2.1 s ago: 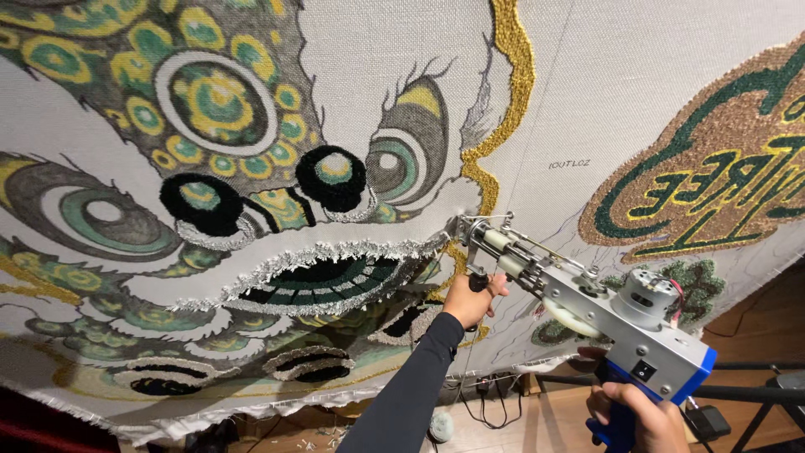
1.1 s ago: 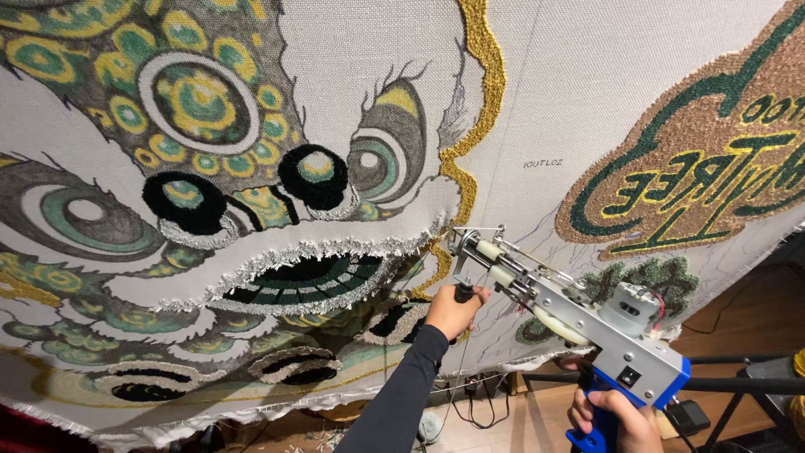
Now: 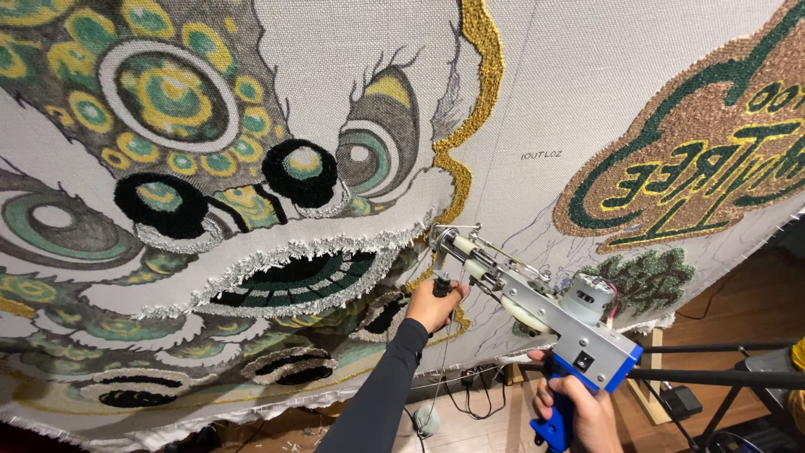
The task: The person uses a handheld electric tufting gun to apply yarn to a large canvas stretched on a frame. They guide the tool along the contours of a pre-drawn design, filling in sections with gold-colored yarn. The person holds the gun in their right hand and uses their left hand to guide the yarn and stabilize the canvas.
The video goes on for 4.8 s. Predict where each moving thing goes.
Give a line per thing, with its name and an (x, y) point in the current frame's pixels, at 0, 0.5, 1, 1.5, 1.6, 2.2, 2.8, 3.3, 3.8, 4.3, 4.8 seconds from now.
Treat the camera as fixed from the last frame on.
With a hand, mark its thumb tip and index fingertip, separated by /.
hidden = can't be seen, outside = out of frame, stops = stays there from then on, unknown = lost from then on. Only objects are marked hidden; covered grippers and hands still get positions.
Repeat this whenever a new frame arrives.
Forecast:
silver and blue tufting gun: (558, 320) (508, 312) (511, 308) (535, 313) (551, 313) (596, 338) (567, 328) (555, 323) (515, 316) (522, 310) (523, 306)
left hand: (464, 290)/(457, 293) (436, 264)/(421, 276) (429, 254)/(414, 265) (449, 261)/(447, 252) (463, 267)/(459, 254) (489, 286)/(487, 283) (474, 293)/(472, 283) (466, 285)/(465, 279) (437, 259)/(421, 271) (441, 251)/(424, 271) (441, 248)/(427, 262)
right hand: (556, 380)/(535, 356) (495, 362)/(500, 345) (488, 358)/(484, 349) (523, 364)/(518, 356) (543, 371)/(529, 354) (591, 399)/(563, 368) (567, 388)/(541, 364) (548, 378)/(527, 355) (494, 361)/(488, 352) (498, 358)/(491, 347) (501, 358)/(496, 347)

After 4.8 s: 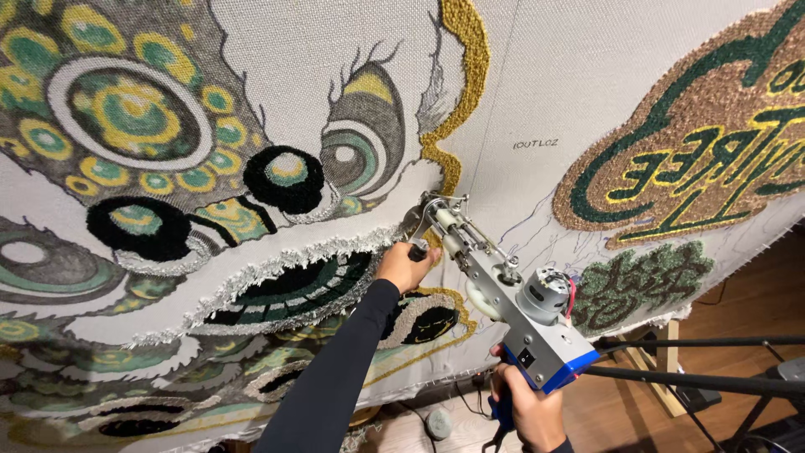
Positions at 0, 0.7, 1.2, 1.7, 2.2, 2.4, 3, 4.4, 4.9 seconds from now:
silver and blue tufting gun: (526, 312) (556, 312) (631, 323) (595, 338) (583, 334) (578, 330) (513, 322) (519, 302) (522, 298)
left hand: (438, 253)/(425, 268) (466, 263)/(458, 248) (492, 276)/(495, 282) (478, 299)/(482, 309) (470, 297)/(472, 303) (470, 294)/(469, 298) (425, 267)/(408, 277) (429, 244)/(410, 254) (439, 240)/(420, 252)
right hand: (503, 369)/(498, 356) (555, 375)/(554, 371) (631, 395)/(612, 369) (599, 402)/(568, 375) (588, 400)/(557, 370) (579, 395)/(552, 367) (490, 375)/(486, 364) (502, 357)/(500, 350) (520, 363)/(526, 347)

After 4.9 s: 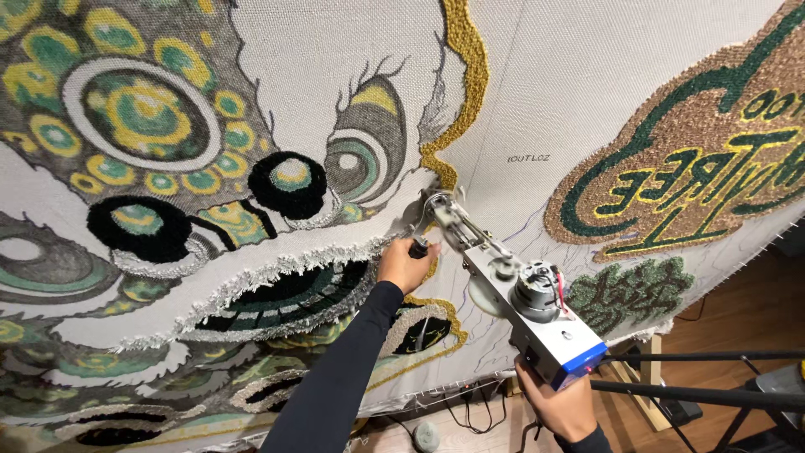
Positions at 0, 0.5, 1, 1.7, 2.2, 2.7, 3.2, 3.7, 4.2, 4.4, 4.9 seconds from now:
silver and blue tufting gun: (523, 306) (597, 309) (632, 340) (594, 339) (571, 325) (531, 324) (532, 320) (555, 324) (627, 346) (625, 348) (585, 341)
left hand: (442, 248)/(422, 260) (483, 267)/(484, 270) (500, 295)/(500, 293) (472, 310)/(477, 315) (463, 297)/(468, 306) (435, 273)/(421, 286) (438, 262)/(423, 268) (467, 267)/(462, 254) (501, 294)/(501, 295) (499, 299)/(500, 297) (481, 308)/(481, 303)
right hand: (522, 370)/(527, 354) (605, 376)/(601, 384) (635, 407)/(612, 382) (601, 403)/(574, 377) (574, 384)/(568, 385) (507, 380)/(500, 370) (507, 376)/(501, 364) (539, 386)/(524, 358) (628, 421)/(616, 416) (626, 426)/(605, 407) (589, 415)/(559, 384)

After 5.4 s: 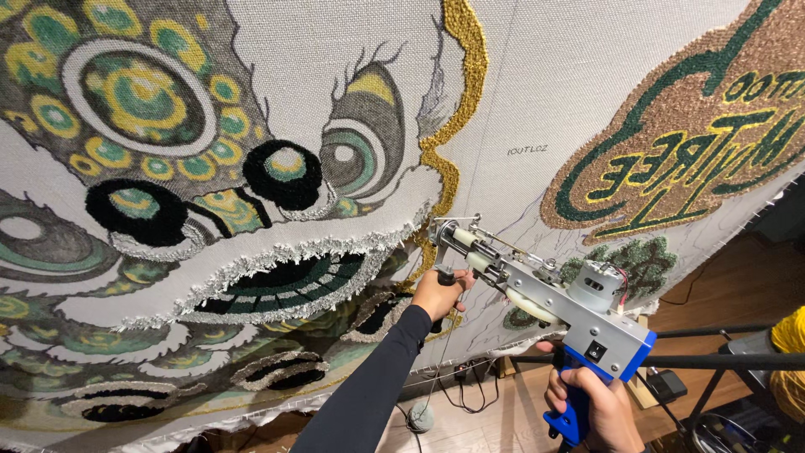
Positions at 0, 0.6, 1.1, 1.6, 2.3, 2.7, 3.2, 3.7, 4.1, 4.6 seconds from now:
silver and blue tufting gun: (567, 308) (592, 324) (575, 311) (544, 305) (522, 302) (522, 292) (534, 286) (607, 301) (602, 320) (582, 316)
left hand: (471, 279)/(470, 276) (474, 290)/(478, 291) (462, 281)/(467, 282) (454, 262)/(454, 269) (433, 249)/(418, 262) (434, 239)/(424, 252) (443, 233)/(435, 240) (486, 256)/(486, 256) (485, 281)/(483, 274) (476, 285)/(475, 281)
right hand: (568, 372)/(543, 349) (593, 388)/(566, 357) (577, 373)/(549, 349) (538, 359)/(530, 346) (500, 348)/(496, 339) (504, 336)/(498, 329) (518, 334)/(516, 332) (609, 364)/(598, 353) (601, 383)/(586, 367) (585, 377)/(556, 352)

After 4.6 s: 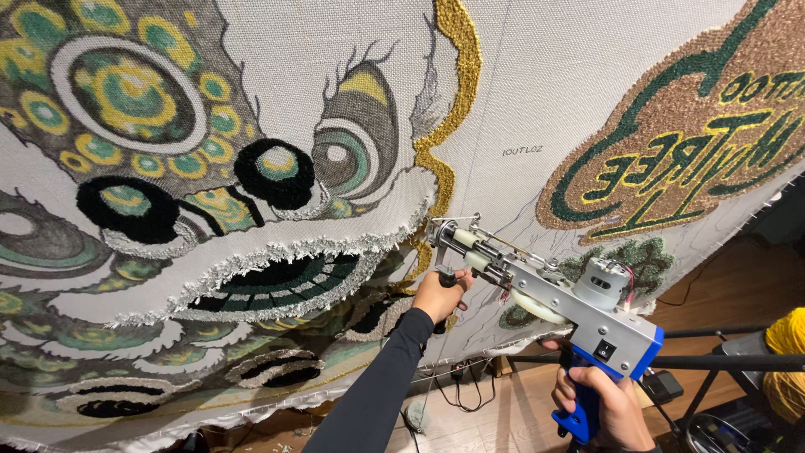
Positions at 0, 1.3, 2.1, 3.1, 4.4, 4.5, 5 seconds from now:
silver and blue tufting gun: (575, 311) (514, 291) (539, 287) (579, 322) (540, 301) (525, 300) (509, 297)
left hand: (471, 281)/(470, 276) (429, 241)/(416, 255) (450, 237)/(447, 227) (464, 288)/(469, 291) (445, 266)/(448, 268) (441, 258)/(440, 263) (425, 246)/(416, 259)
right hand: (576, 370)/(549, 345) (496, 337)/(490, 329) (526, 338)/(516, 337) (576, 382)/(550, 354) (533, 353)/(516, 331) (518, 351)/(510, 332) (492, 344)/(489, 335)

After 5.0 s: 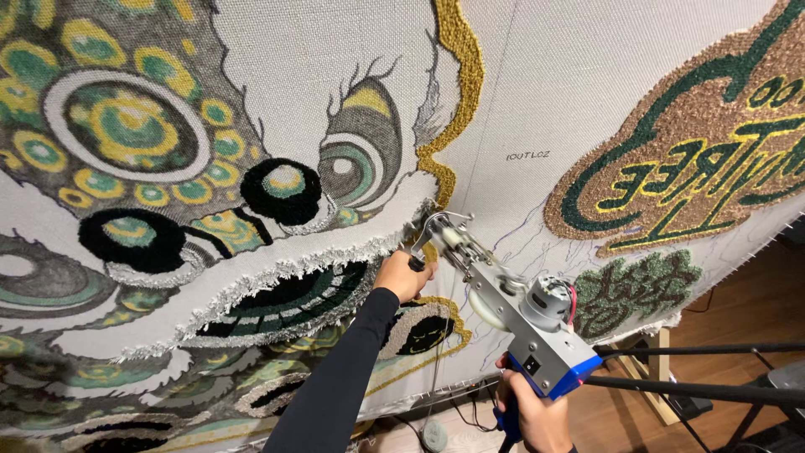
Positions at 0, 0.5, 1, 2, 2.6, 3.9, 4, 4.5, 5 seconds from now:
silver and blue tufting gun: (526, 321) (527, 319) (531, 313) (532, 305) (593, 306) (444, 277) (437, 277) (457, 292) (481, 322)
ball of pale grey yarn: (434, 437) (434, 437) (434, 437) (434, 437) (434, 437) (434, 437) (434, 437) outside outside
strand of white yarn: hidden hidden hidden hidden hidden (668, 351) (676, 349) (783, 203) (659, 224)
left hand: (437, 265)/(427, 279) (436, 258)/(423, 275) (438, 252)/(420, 271) (449, 242)/(440, 257) (480, 260)/(483, 259) (357, 312)/(363, 313) (352, 314)/(357, 316) (370, 319)/(369, 320) (388, 324)/(383, 328)
right hand: (508, 372)/(505, 362) (506, 367)/(501, 358) (513, 361)/(507, 350) (532, 370)/(539, 352) (593, 368)/(584, 357) (755, 375)/(784, 376) (772, 366)/(802, 373) outside/(747, 167) (693, 159)/(642, 169)

